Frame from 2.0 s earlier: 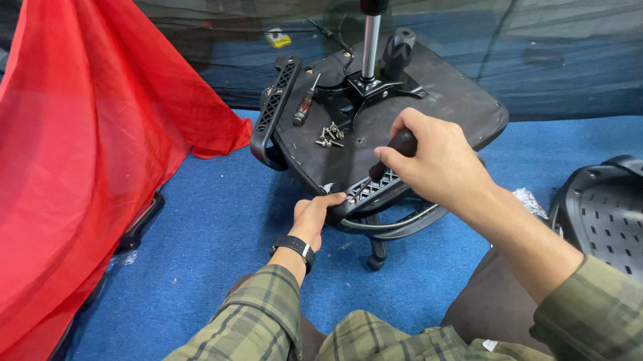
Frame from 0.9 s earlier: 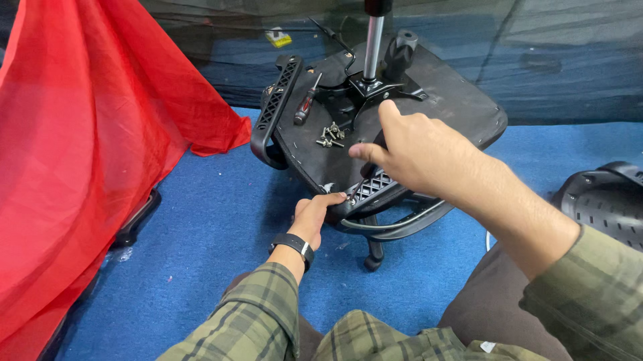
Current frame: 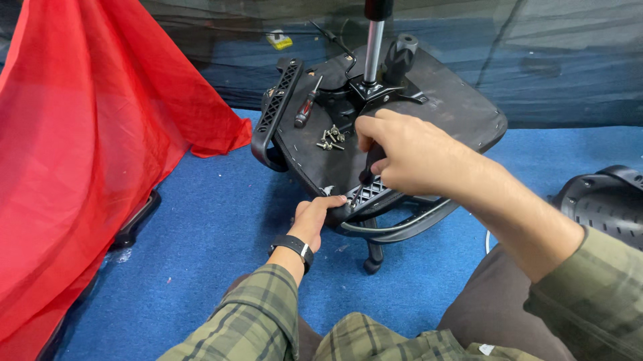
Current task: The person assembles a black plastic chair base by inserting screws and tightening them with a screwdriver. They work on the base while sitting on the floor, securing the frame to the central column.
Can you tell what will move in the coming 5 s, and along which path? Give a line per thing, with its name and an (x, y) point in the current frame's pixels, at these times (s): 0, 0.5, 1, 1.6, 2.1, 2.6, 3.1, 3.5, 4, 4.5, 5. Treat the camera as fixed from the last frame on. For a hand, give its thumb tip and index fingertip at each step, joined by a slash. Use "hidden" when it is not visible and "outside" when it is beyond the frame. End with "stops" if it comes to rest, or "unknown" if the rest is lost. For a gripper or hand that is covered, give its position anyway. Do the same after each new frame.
right hand: (380, 171)/(373, 148) (364, 146)/(388, 140) (367, 144)/(393, 141) (367, 142)/(393, 139) (357, 163)/(368, 150) (365, 160)/(395, 135) (372, 190)/(345, 170) (371, 181)/(366, 163) (365, 161)/(386, 144) (373, 180)/(357, 160) (361, 159)/(376, 144)

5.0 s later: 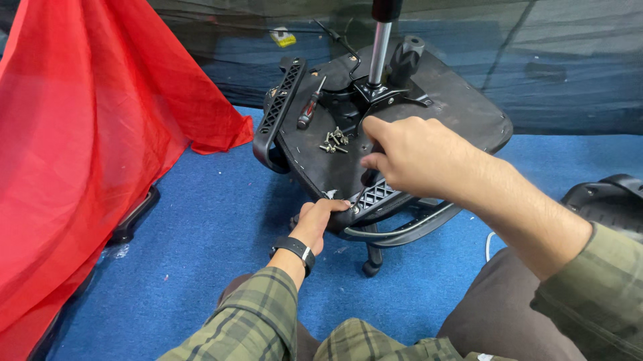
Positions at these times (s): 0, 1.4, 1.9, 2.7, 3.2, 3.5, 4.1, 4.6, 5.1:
black-handled screwdriver: (372, 172) (367, 175) (375, 173) (377, 173) (381, 171) (381, 172) (371, 176) (388, 178) (382, 167)
right hand: (366, 162)/(381, 147) (360, 161)/(393, 148) (371, 154)/(402, 138) (368, 161)/(379, 150) (374, 150)/(394, 154) (371, 149)/(397, 151) (373, 191)/(369, 166) (375, 160)/(411, 151) (365, 184)/(369, 136)

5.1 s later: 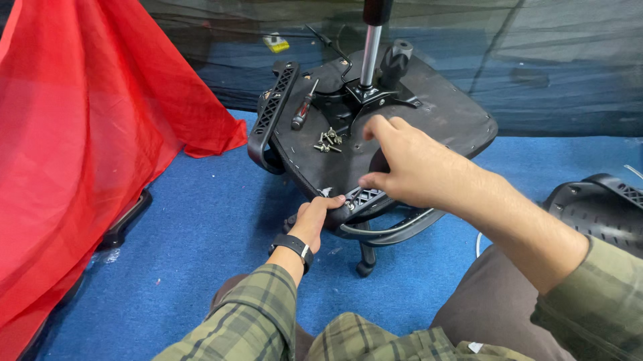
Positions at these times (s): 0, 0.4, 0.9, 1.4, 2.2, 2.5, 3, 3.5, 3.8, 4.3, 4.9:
black-handled screwdriver: (377, 165) (367, 171) (378, 170) (405, 172) (404, 181) (401, 180) (398, 180) (413, 179) (408, 188) (397, 192) (398, 223)
left hand: (340, 198)/(344, 202) (341, 198)/(344, 202) (343, 195)/(337, 204) (356, 221)/(338, 193) (350, 222)/(330, 195) (344, 205)/(331, 195) (340, 204)/(337, 203) (350, 218)/(334, 196) stops
right hand: (360, 183)/(364, 136) (372, 183)/(361, 157) (376, 159)/(385, 147) (409, 166)/(419, 163) (410, 177)/(415, 167) (406, 179)/(410, 167) (406, 188)/(403, 160) (419, 178)/(432, 163) (412, 181)/(427, 166) (395, 192)/(411, 180) (399, 235)/(408, 230)

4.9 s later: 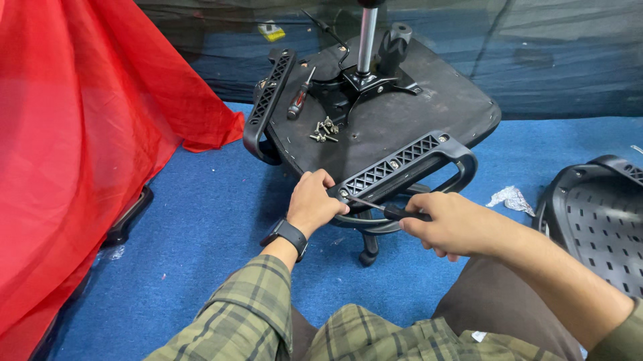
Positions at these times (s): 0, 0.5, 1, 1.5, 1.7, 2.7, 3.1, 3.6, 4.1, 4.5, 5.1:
black-handled screwdriver: (397, 213) (387, 207) (392, 176) (388, 165) (380, 161) (367, 161) (376, 160) (375, 161) (362, 170) (364, 165) (357, 165)
left hand: (345, 209)/(332, 192) (344, 209)/(332, 191) (347, 208)/(334, 189) (347, 209)/(335, 188) (348, 210)/(335, 188) (346, 214)/(335, 190) (348, 211)/(329, 190) (334, 194)/(337, 196) stops
right hand: (398, 225)/(407, 220) (388, 215)/(402, 212) (394, 185)/(401, 157) (393, 170)/(395, 146) (385, 165)/(390, 133) (375, 166)/(355, 127) (369, 143)/(391, 143) (366, 147)/(391, 144) (348, 152)/(384, 144) (375, 175)/(363, 157) (350, 146)/(366, 132)

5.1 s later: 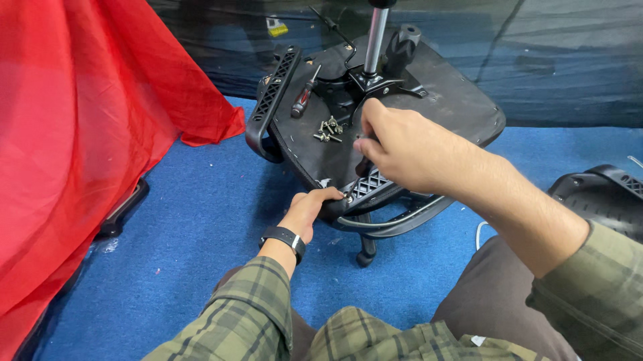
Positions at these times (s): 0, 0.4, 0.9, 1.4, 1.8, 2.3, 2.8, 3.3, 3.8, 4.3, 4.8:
black-handled screwdriver: (365, 165) (363, 166) (365, 166) (362, 166) (366, 168) (378, 163) (385, 154) (384, 160) (377, 163) (375, 164) (370, 164)
right hand: (359, 147)/(375, 133) (346, 151)/(360, 136) (356, 151)/(367, 141) (365, 166)/(356, 154) (359, 158)/(367, 151) (385, 163)/(379, 141) (390, 145)/(393, 134) (386, 150)/(391, 135) (382, 155)/(379, 138) (380, 157)/(378, 138) (370, 164)/(366, 149)

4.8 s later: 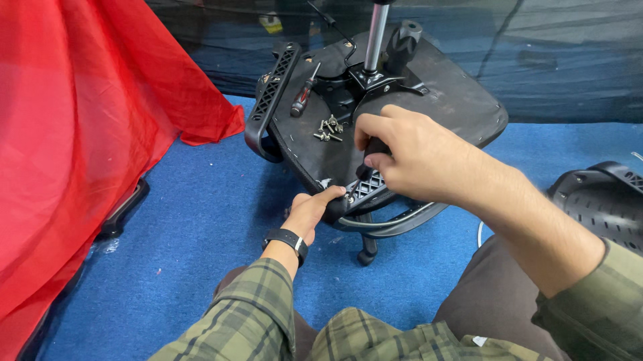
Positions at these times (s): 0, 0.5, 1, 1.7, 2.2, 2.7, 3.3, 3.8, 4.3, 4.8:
black-handled screwdriver: (369, 164) (365, 167) (357, 164) (386, 159) (392, 157) (395, 156) (395, 156) (398, 151) (407, 145) (458, 112)
left hand: (342, 190)/(341, 200) (342, 189)/(341, 200) (341, 189)/(341, 199) (340, 190)/(336, 181) (350, 194)/(341, 192) (349, 194)/(342, 191) (354, 217)/(343, 189) (346, 210)/(334, 185) (350, 216)/(343, 203) (356, 216)/(341, 202)
right hand: (369, 164)/(365, 149) (351, 154)/(383, 131) (371, 175)/(349, 157) (383, 148)/(399, 137) (390, 145)/(406, 135) (393, 145)/(409, 134) (394, 144)/(409, 133) (395, 140)/(412, 130) (415, 134)/(431, 124) (469, 94)/(488, 83)

